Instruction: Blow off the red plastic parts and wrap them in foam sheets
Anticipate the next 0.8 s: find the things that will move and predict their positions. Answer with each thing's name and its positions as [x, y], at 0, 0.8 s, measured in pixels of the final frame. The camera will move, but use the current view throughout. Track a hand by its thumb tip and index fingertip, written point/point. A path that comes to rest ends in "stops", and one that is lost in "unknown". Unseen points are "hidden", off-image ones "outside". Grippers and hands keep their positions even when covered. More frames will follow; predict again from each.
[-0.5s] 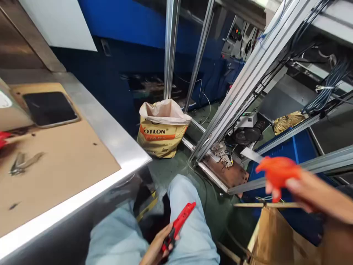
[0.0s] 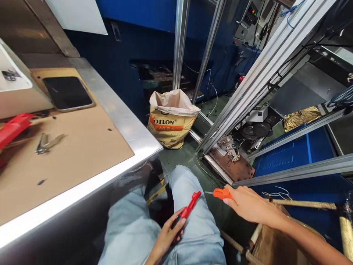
orange air blow gun: [223, 194] [215, 207]
right hand: [225, 214]/[224, 210] [220, 213]/[218, 205]

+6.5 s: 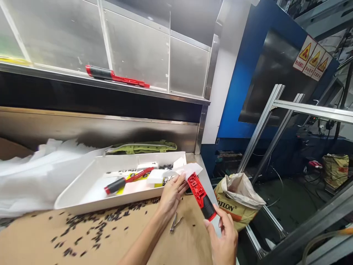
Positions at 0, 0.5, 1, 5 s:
red and black plastic part: [201, 196] [189, 201] [175, 215] hidden
white foam sheet: [188, 172] [175, 182] [162, 205] hidden
left hand: [185, 173]/[187, 172] [177, 201]/[181, 197] [172, 230]/[179, 223] unknown
right hand: [208, 219]/[215, 205] [200, 224]/[207, 208] [185, 234]/[191, 213] outside

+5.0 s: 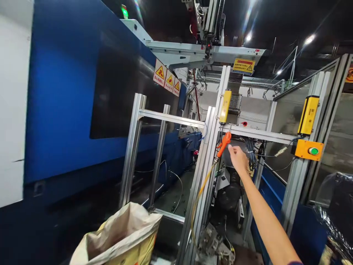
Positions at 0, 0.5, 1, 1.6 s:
orange air blow gun: [225, 142] [241, 130] outside outside
right hand: [230, 147]/[232, 150] [238, 132]/[239, 135] outside outside

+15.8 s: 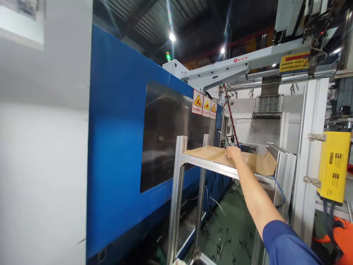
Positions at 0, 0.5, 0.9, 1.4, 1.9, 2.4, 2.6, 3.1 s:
right hand: [225, 154]/[228, 151] [247, 198]/[246, 183] unknown

